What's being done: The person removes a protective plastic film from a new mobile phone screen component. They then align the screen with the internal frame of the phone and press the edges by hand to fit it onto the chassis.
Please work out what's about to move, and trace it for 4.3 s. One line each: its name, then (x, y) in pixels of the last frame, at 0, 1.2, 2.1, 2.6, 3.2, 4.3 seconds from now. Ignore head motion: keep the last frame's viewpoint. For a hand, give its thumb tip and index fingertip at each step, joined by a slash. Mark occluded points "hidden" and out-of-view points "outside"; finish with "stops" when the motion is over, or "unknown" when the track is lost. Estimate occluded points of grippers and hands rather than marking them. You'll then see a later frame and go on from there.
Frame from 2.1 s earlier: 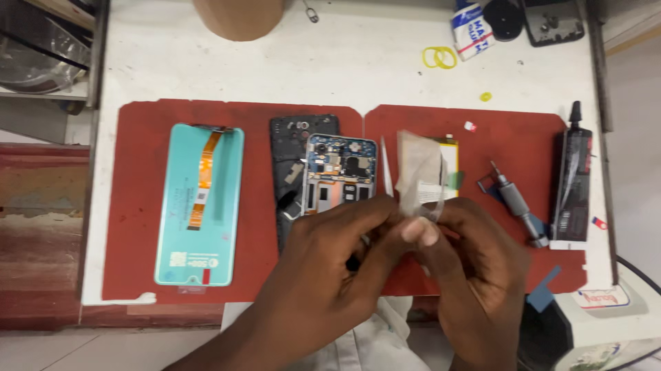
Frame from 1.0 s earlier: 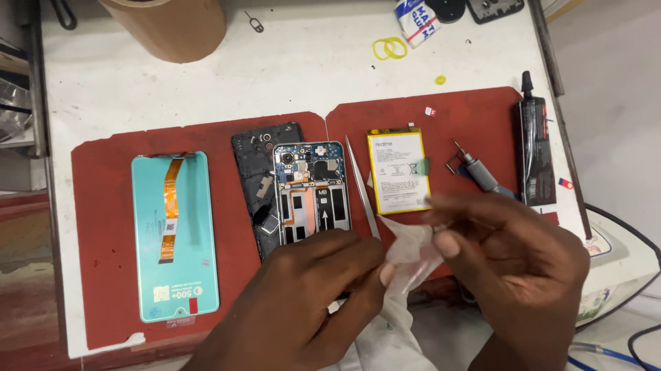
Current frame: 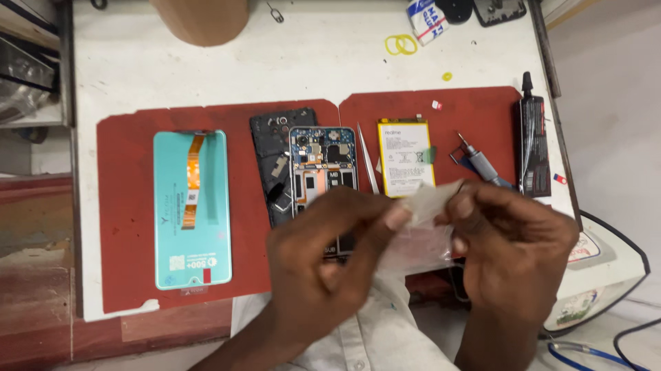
translucent plastic film: (418, 227) (369, 193) (369, 173) (392, 190) (411, 204) (392, 228)
left hand: (393, 216)/(396, 214) (318, 193)/(358, 183) (378, 208)/(381, 211) (378, 211)/(380, 192) (376, 224)/(384, 192) (343, 258)/(350, 215)
right hand: (459, 202)/(461, 192) (413, 229)/(425, 194) (405, 210)/(423, 196) (398, 203)/(419, 194) (412, 210)/(430, 197) (428, 228)/(420, 211)

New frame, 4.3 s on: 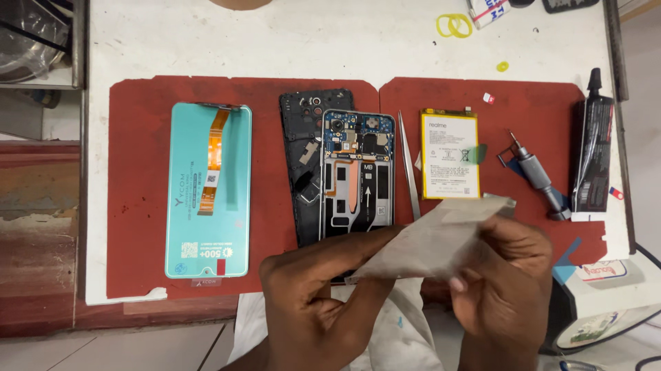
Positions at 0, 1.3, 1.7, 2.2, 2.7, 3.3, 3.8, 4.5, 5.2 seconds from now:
translucent plastic film: (434, 240) (392, 212) (393, 223) (371, 213) (366, 209) (363, 208) (365, 210) (369, 214) (369, 214)
left hand: (378, 272)/(393, 225) (394, 247)/(402, 247) (374, 240)/(359, 232) (343, 209)/(323, 232) (340, 203)/(320, 232) (339, 199)/(319, 226) (346, 219)/(373, 177) (359, 232)/(378, 185) (347, 215)/(377, 175)
right hand: (471, 241)/(463, 220) (441, 222)/(439, 206) (427, 219)/(432, 204) (413, 204)/(417, 192) (402, 198)/(408, 193) (398, 193)/(409, 188) (394, 193)/(403, 188) (397, 195)/(405, 188) (403, 206)/(410, 187)

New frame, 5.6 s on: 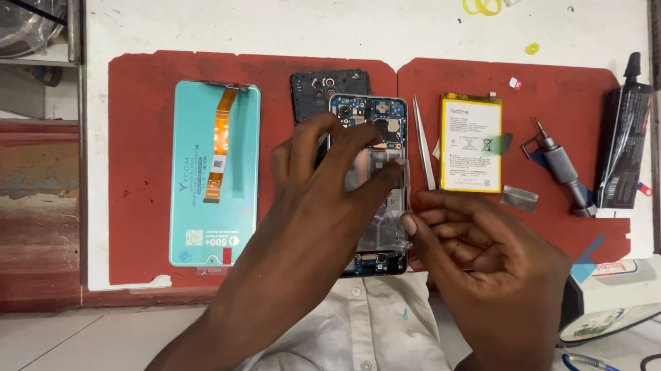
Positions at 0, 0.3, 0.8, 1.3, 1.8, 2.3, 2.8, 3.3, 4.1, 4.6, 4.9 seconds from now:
translucent plastic film: (378, 203) (376, 203) (373, 204) (371, 204) (371, 204) (370, 199) (366, 204) (365, 203) stops
left hand: (341, 217)/(391, 167) (338, 221)/(385, 184) (359, 253)/(376, 239) (357, 257)/(392, 237) (358, 255)/(390, 252) (365, 264)/(405, 265) (332, 232)/(342, 208) (344, 224)/(330, 171) (333, 204)/(325, 167) (346, 218)/(336, 164) (336, 207)/(318, 166)
right hand: (413, 224)/(424, 197) (409, 229)/(424, 199) (412, 234)/(416, 209) (423, 232)/(415, 211) (422, 229)/(417, 207) (423, 220)/(419, 202) (424, 214)/(435, 193) (369, 264)/(383, 195) (340, 249)/(369, 169) (330, 257)/(365, 179) (317, 279)/(363, 182)

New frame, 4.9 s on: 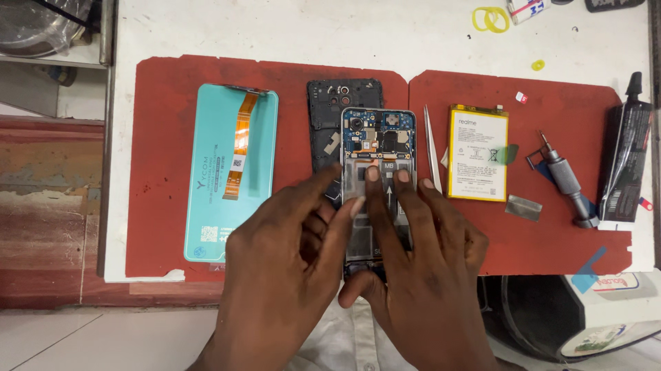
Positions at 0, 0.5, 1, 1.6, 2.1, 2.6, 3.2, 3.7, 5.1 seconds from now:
translucent plastic film: (374, 209) (380, 210) (374, 213) (378, 210) (376, 209) (377, 209) (378, 206) (378, 202) (397, 200)
left hand: (350, 211)/(334, 172) (346, 224)/(339, 180) (354, 218)/(352, 161) (354, 222)/(355, 166) (356, 207)/(350, 154) (346, 211)/(343, 158) (360, 230)/(337, 238) (368, 239)/(359, 231) (414, 247)/(390, 241)
right hand: (329, 281)/(376, 188) (355, 270)/(395, 181) (356, 277)/(400, 187) (368, 306)/(383, 215) (351, 312)/(361, 255) (384, 249)/(367, 221) (388, 219)/(400, 178) (397, 224)/(373, 185) (433, 219)/(415, 173)

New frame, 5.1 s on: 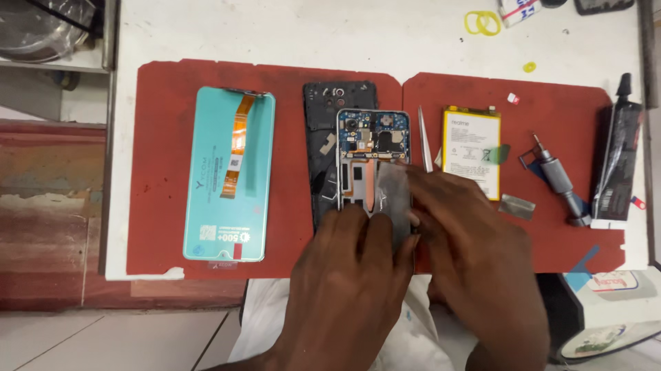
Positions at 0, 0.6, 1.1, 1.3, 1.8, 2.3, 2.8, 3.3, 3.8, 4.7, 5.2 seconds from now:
translucent plastic film: (391, 202) (381, 203) (385, 205) (387, 208) (384, 209) (386, 212) (388, 215) (386, 217) (389, 212) (390, 218) (390, 218)
phone chassis with circuit board: (375, 196) (375, 196) (375, 196) (375, 196) (375, 196) (375, 196) (375, 196) (375, 196) (375, 196) (375, 196) (378, 209)
left hand: (408, 247)/(385, 242) (382, 241)/(366, 230) (392, 255)/(385, 234) (378, 247)/(385, 215) (375, 245)/(383, 182) (330, 249)/(380, 180) (333, 235)/(381, 195) (350, 229)/(384, 176) (357, 248)/(390, 219) (349, 238)/(397, 200) (380, 163)/(356, 116)
right hand: (427, 220)/(409, 175) (408, 237)/(395, 201) (412, 242)/(395, 198) (399, 227)/(408, 181) (393, 252)/(392, 227) (391, 258)/(391, 236) (375, 284)/(388, 243) (370, 297)/(392, 248) (408, 301)/(410, 258) (395, 289)/(433, 240) (368, 294)/(366, 277)

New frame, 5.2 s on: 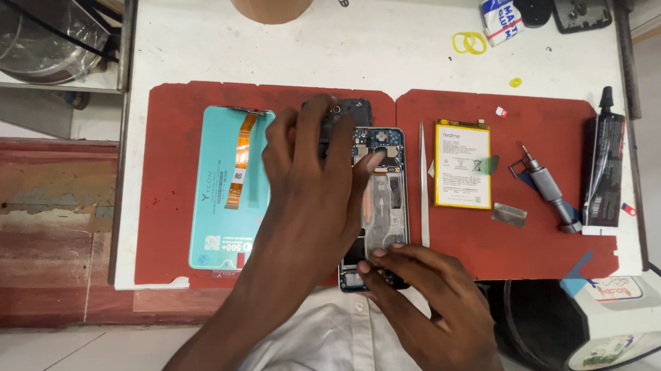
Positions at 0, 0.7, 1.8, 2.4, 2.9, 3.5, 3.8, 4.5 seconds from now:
translucent plastic film: (383, 214) (409, 241) hidden hidden hidden hidden hidden hidden
phone chassis with circuit board: (373, 208) (389, 220) (451, 214) (455, 207) (451, 204) (382, 190) (378, 196) (368, 213)
left hand: (372, 163)/(349, 121) (419, 178)/(366, 103) (405, 202)/(384, 97) (402, 195)/(387, 84) (389, 185)/(381, 89) (294, 144)/(376, 88) (308, 151)/(411, 135) (308, 144)/(376, 95)
right hand: (365, 287)/(362, 270) (362, 305)/(368, 305) (465, 305)/(478, 271) (467, 305)/(480, 283) (466, 298)/(485, 274) (406, 290)/(418, 267) (419, 271)/(433, 239) (499, 210)/(517, 184)

